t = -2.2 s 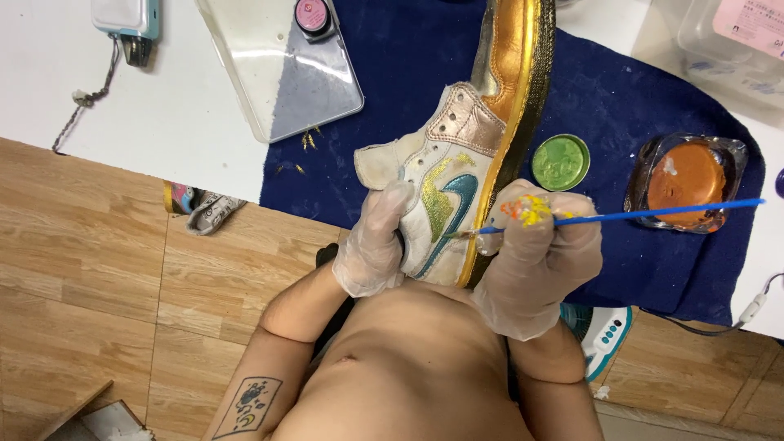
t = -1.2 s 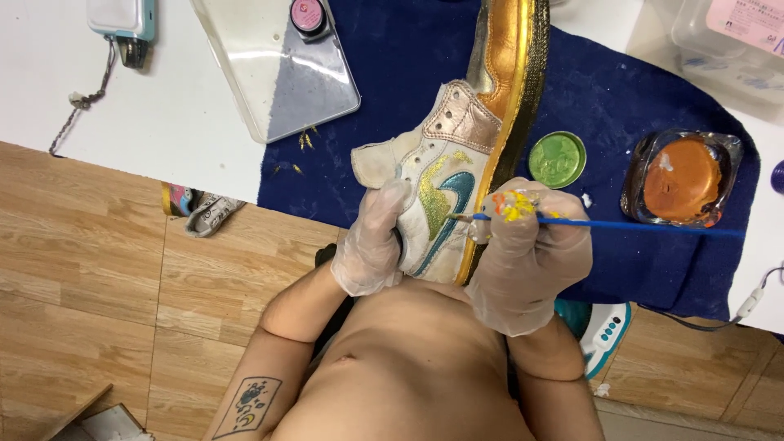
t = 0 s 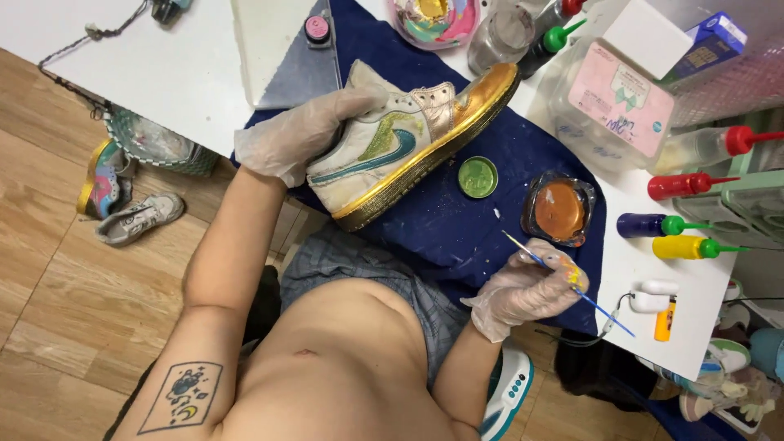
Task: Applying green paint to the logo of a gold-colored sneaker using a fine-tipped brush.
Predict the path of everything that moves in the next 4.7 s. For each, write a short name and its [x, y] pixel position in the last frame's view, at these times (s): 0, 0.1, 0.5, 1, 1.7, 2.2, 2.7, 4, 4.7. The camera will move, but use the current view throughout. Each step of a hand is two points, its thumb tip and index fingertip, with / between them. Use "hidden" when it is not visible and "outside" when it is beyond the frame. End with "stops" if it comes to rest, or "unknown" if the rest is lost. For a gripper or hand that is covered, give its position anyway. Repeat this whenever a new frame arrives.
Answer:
blue fine-tipped paintbrush: [568, 283] [567, 278] [540, 258] [539, 259] [519, 219] [523, 220] [519, 216] [521, 217] [524, 222]
left hand: [401, 97]/[395, 105] [391, 100]/[389, 104] [382, 114]/[395, 120] [390, 150]/[405, 151] [368, 157]/[380, 157] [371, 161]/[383, 158] [375, 159]/[386, 153] [389, 150]/[398, 165] [392, 159]/[400, 188]
right hand: [579, 274]/[545, 267] [575, 266]/[547, 263] [542, 241]/[516, 237] [539, 242]/[520, 235] [504, 190]/[499, 195] [508, 194]/[496, 203] [502, 187]/[493, 203] [504, 184]/[493, 201] [506, 191]/[493, 205]

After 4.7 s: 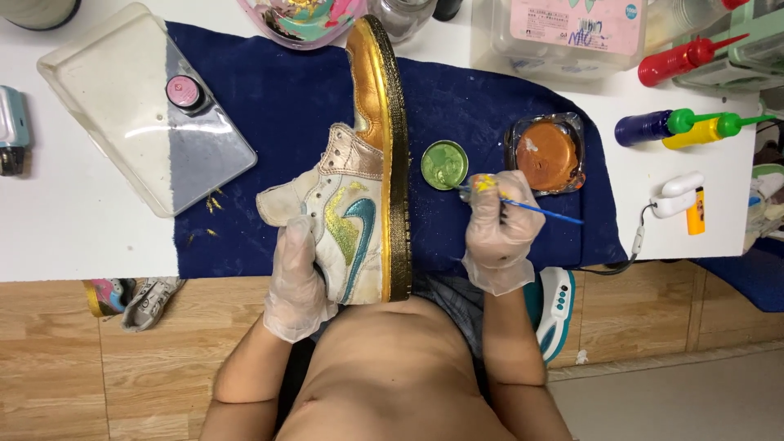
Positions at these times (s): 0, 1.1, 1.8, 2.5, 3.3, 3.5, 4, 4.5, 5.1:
gold and white sneaker: [361, 178] [360, 177] [370, 177] [378, 174] [361, 184] [368, 185] [374, 178] [370, 178] [362, 183]
blue fine-tipped paintbrush: [513, 203] [508, 201] [538, 184] [478, 214] [465, 204] [473, 200] [479, 200] [483, 192] [466, 197]
left hand: [340, 211]/[364, 238] [363, 240]/[378, 292] [327, 221]/[328, 267] [331, 226]/[342, 258] [348, 234]/[362, 284] [333, 226]/[353, 284] [323, 227]/[337, 273] [319, 228]/[372, 222] [338, 228]/[386, 238]
right hand: [480, 178]/[473, 192] [481, 176]/[474, 189] [536, 177]/[512, 180] [444, 203]/[431, 197] [417, 191]/[404, 195] [433, 188]/[409, 195] [426, 189]/[415, 196] [448, 189]/[435, 183] [438, 194]/[417, 192]

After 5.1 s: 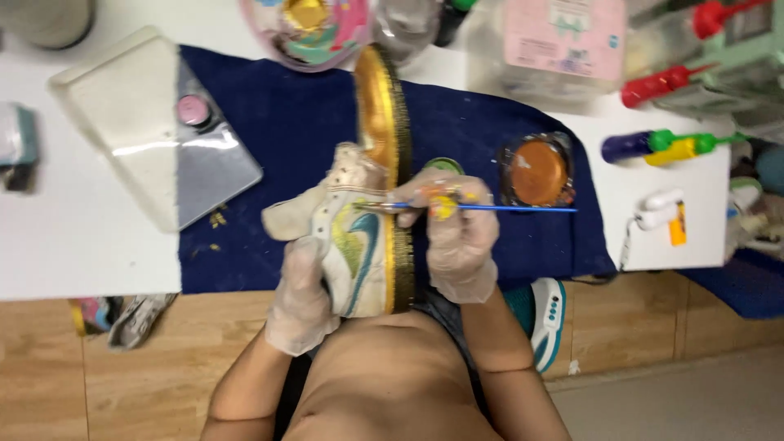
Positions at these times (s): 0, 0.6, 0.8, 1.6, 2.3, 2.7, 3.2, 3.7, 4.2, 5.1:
gold and white sneaker: [364, 194] [361, 190] [360, 193] [373, 191] [373, 188] [373, 188] [373, 189] [374, 189] stops
blue fine-tipped paintbrush: [466, 207] [465, 188] [463, 188] [463, 181] [468, 184] [472, 187] [466, 195] [473, 196] [473, 196] [480, 197]
left hand: [342, 237]/[386, 248] [354, 248]/[389, 257] [358, 246]/[390, 255] [338, 225]/[363, 232] [344, 221]/[363, 228] [348, 220]/[362, 228] [346, 218]/[361, 231] [341, 222]/[360, 239] [335, 224]/[358, 248] [326, 228]/[355, 261]
right hand: [439, 204]/[418, 202] [437, 188]/[415, 188] [433, 180]/[412, 186] [427, 175]/[413, 192] [434, 175]/[418, 193] [433, 175]/[419, 191] [430, 181]/[415, 196] [434, 185]/[420, 199] [435, 188]/[421, 201] [439, 184]/[426, 196]

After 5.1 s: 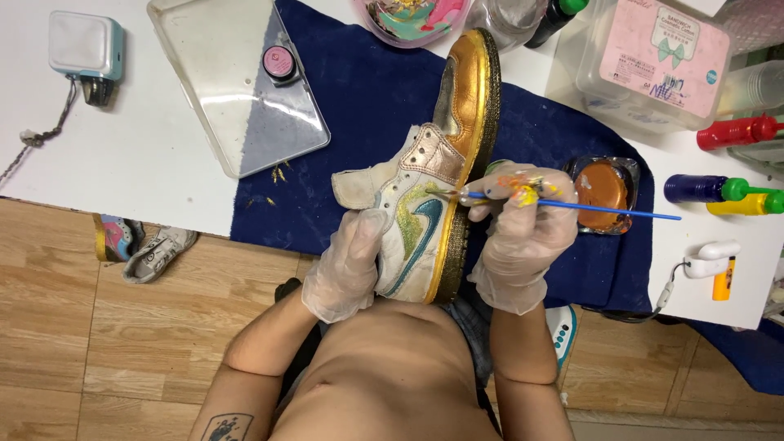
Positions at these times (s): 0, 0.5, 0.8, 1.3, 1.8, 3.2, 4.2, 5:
gold and white sneaker: [434, 176] [422, 180] [418, 179] [421, 178] [432, 179] [420, 178] [432, 179] [432, 178]
blue fine-tipped paintbrush: [554, 203] [544, 210] [540, 209] [548, 198] [545, 210] [528, 204] [544, 208] [543, 210]
left hand: [374, 204]/[392, 244] [379, 203]/[386, 279] [383, 206]/[385, 273] [378, 198]/[387, 262] [375, 195]/[389, 253] [408, 212]/[407, 256] [406, 201]/[419, 208] [398, 201]/[409, 219]
right hand: [515, 182]/[495, 192] [506, 192]/[495, 196] [504, 189]/[488, 192] [526, 188]/[495, 193] [502, 188]/[488, 192] [475, 183]/[467, 194] [496, 185]/[479, 190] [500, 190]/[484, 190]

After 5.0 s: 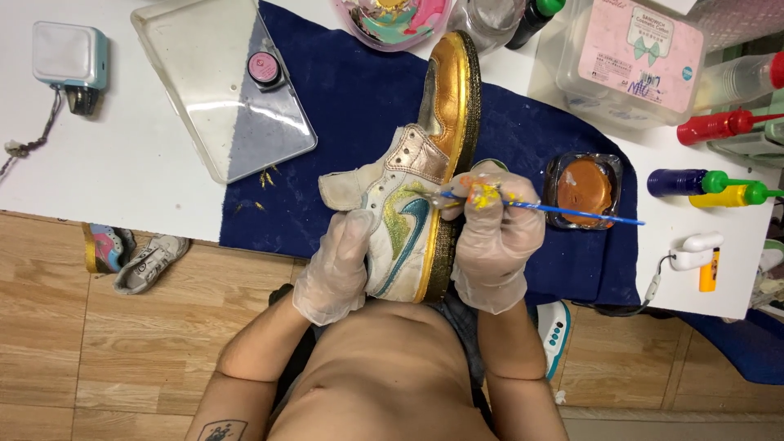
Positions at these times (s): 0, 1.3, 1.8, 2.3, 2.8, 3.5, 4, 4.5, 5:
gold and white sneaker: [419, 179] [398, 176] [396, 181] [392, 181] [394, 181] [394, 183] [398, 179] [406, 180] [406, 179]
blue fine-tipped paintbrush: [526, 206] [504, 185] [684, 263] [645, 260] [596, 225] [601, 227] [561, 235] [552, 227] [551, 224]
left hand: [386, 202]/[398, 220] [347, 207]/[385, 209] [352, 214]/[384, 217] [350, 219]/[379, 215] [340, 214]/[367, 201] [336, 212]/[360, 190] [348, 205]/[375, 186] [358, 201]/[381, 272] [358, 207]/[379, 270]
right hand: [484, 187]/[468, 188] [474, 173]/[451, 176] [664, 238]/[640, 236] [612, 220]/[590, 228] [559, 202]/[547, 208] [594, 210]/[571, 219] [542, 211]/[524, 205] [532, 207]/[513, 206] [524, 202]/[511, 207]

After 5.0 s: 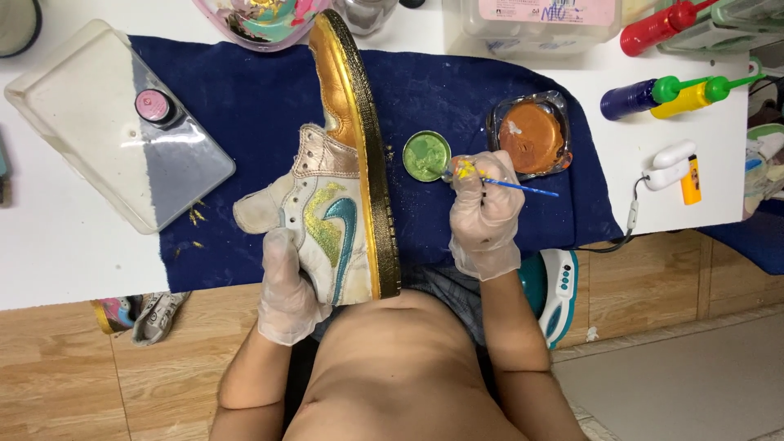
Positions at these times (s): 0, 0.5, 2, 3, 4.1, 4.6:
blue fine-tipped paintbrush: [495, 183] [506, 188] [513, 180] stops
left hand: [294, 219]/[334, 275] [295, 216]/[329, 270] [299, 211]/[308, 251] [296, 208]/[331, 272] [311, 215]/[342, 271] [317, 218]/[347, 270]
right hand: [460, 167]/[454, 175] [477, 171]/[462, 175] [491, 165]/[469, 173] [495, 160]/[473, 172] [498, 161]/[474, 168] [493, 158]/[473, 165]

